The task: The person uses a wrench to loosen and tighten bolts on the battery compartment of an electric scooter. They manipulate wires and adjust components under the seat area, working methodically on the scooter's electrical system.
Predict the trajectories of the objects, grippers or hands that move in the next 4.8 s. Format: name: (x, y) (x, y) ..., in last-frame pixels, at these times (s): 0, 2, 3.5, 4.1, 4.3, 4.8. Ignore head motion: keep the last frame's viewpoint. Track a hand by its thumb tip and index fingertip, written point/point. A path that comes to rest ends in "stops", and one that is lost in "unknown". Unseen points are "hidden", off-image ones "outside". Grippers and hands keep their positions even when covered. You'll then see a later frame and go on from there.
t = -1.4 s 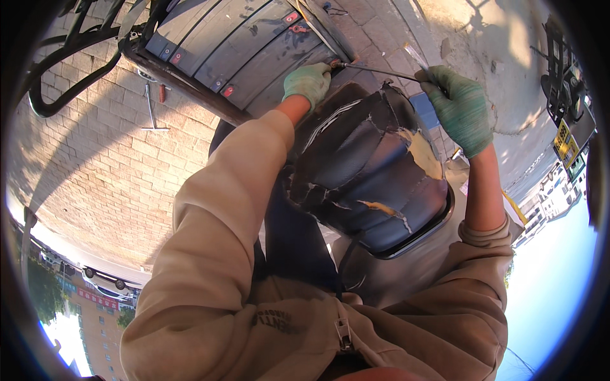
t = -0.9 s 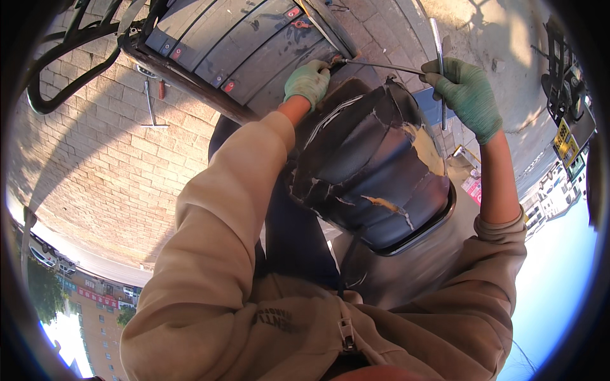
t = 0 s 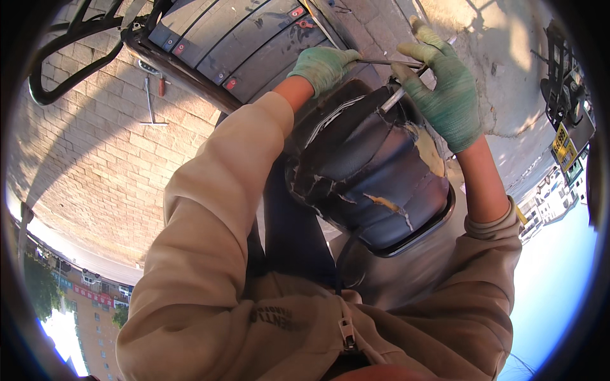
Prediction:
metal T-handle socket wrench: (389, 63) (300, 84) (388, 55) (383, 54) (375, 50) (363, 67)
left hand: (353, 63)/(355, 58) (337, 79)/(333, 66) (356, 61)/(351, 58) (310, 81)/(308, 78) (308, 83)/(307, 81) unknown
right hand: (397, 68)/(406, 35) (345, 100)/(305, 83) (415, 47)/(434, 40) (408, 49)/(409, 56) (401, 50)/(403, 54) (403, 85)/(391, 80)

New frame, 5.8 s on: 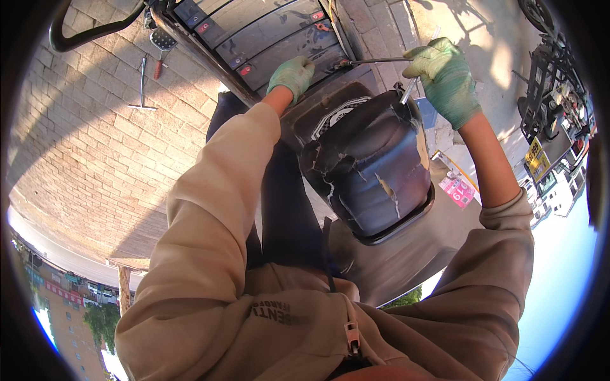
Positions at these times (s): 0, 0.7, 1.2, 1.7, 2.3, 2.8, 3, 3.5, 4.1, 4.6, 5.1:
metal T-handle socket wrench: (386, 60) (389, 54) (385, 68) (379, 67) (375, 66) (370, 52) (374, 55) (379, 74) (373, 73) (379, 74) (383, 71)
left hand: (314, 65)/(308, 65) (339, 70)/(335, 62) (338, 68)/(334, 62) (338, 67)/(337, 62) (337, 68)/(338, 61) (336, 68)/(336, 61) (336, 70)/(336, 61) (333, 70)/(332, 61) (331, 66)/(331, 61) (332, 70)/(332, 62) (332, 71)/(331, 62)
right hand: (422, 68)/(403, 65) (420, 67)/(416, 50) (422, 74)/(407, 71) (400, 80)/(398, 62) (390, 72)/(395, 67) (381, 50)/(374, 47) (389, 55)/(382, 53) (420, 92)/(404, 87) (405, 92)/(393, 79) (407, 92)/(397, 84) (427, 92)/(419, 84)

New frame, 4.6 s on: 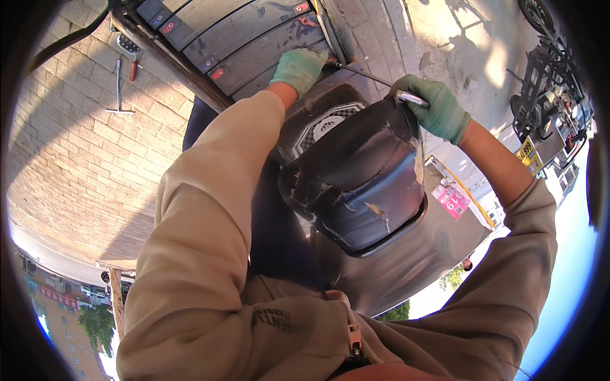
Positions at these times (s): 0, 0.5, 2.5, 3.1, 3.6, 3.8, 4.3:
metal T-handle socket wrench: (372, 77) (377, 74) (358, 58) (373, 61) (371, 58) (370, 56) (374, 60)
left hand: (318, 68)/(318, 60) (318, 70)/(317, 60) (325, 68)/(318, 59) (326, 67)/(319, 59) (327, 67)/(321, 59) (325, 65)/(321, 59) (329, 62)/(321, 60)
right hand: (404, 99)/(392, 90) (428, 101)/(419, 90) (383, 65)/(375, 37) (414, 70)/(404, 66) (418, 69)/(405, 62) (420, 65)/(398, 55) (426, 60)/(410, 54)

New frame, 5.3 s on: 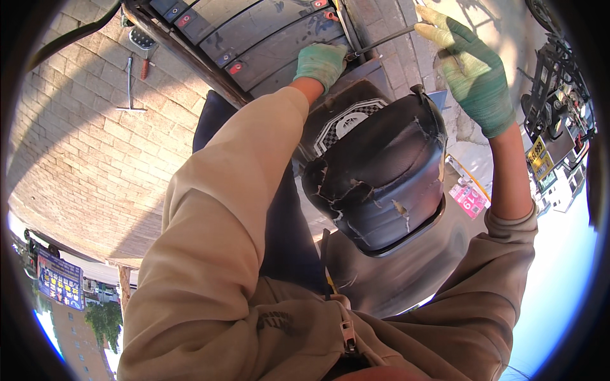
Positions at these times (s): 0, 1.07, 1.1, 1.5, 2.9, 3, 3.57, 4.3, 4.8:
metal T-handle socket wrench: (387, 38) (422, 56) (422, 57) (422, 61) (418, 95) (417, 96) (414, 92) (415, 95) (418, 97)
long yellow-white cable with red terminal: (340, 11) (340, 11) (340, 11) (340, 11) outside outside outside outside (327, 10)
left hand: (345, 62)/(338, 55) (339, 55)/(331, 46) (341, 56)/(332, 48) (351, 57)/(347, 51) (343, 28)/(334, 29) (337, 28)/(330, 32) (322, 33)/(319, 22) (321, 19)/(316, 13) (263, 104)/(259, 97)
right hand: (448, 51)/(428, 27) (469, 68)/(466, 60) (469, 69)/(466, 61) (468, 75)/(464, 67) (435, 178)/(436, 171) (435, 179)/(436, 171) (433, 177)/(434, 169) (434, 177)/(431, 170) (432, 170)/(431, 163)

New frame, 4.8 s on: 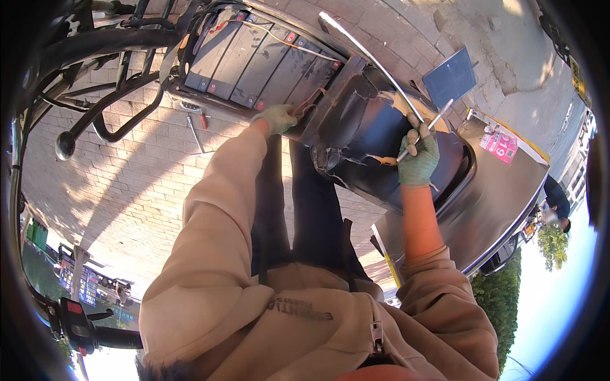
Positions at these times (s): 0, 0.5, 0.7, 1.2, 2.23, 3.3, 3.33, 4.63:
metal T-handle socket wrench: (383, 70) (383, 66) (389, 70) (400, 121) (290, 158) (283, 116) (283, 116) (271, 139)
short red jumper wire: (299, 111) (251, 114) (238, 115) (245, 125) (243, 98) (245, 127) (244, 128) (247, 163)
left hand: (294, 122)/(291, 117) (269, 119)/(274, 123) (257, 106)/(267, 111) (255, 125)/(267, 115) (260, 116)/(260, 107) (258, 143)/(260, 136) (258, 145)/(260, 139) (243, 148)/(261, 146)
right hand: (426, 125)/(423, 119) (425, 122)/(422, 117) (424, 121)/(423, 116) (388, 163)/(386, 162) (290, 183)/(292, 173) (259, 143)/(264, 133) (258, 146)/(262, 135) (267, 159)/(271, 152)

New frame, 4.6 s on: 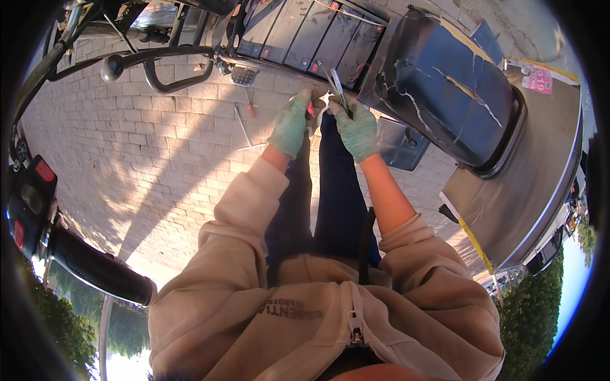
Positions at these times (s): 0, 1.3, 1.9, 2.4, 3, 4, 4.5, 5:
metal T-handle socket wrench: (332, 86) (334, 93) (341, 91) (341, 89) (350, 92) (348, 83) (345, 82) (344, 78)
short red jumper wire: (309, 108) (293, 98) (291, 99) (292, 100) (291, 91) (292, 45) stops
left hand: (305, 87)/(323, 92) (315, 104)/(319, 95) (320, 106)/(323, 97) (319, 107)/(322, 97) (309, 97)/(316, 90) (309, 62)/(306, 59) stops
right hand: (330, 105)/(332, 102) (330, 108)/(327, 103) (332, 106)/(335, 104) (337, 106)/(338, 101) (353, 103)/(350, 99) (370, 104)/(368, 98) (367, 99)/(365, 94) (363, 94)/(360, 89)

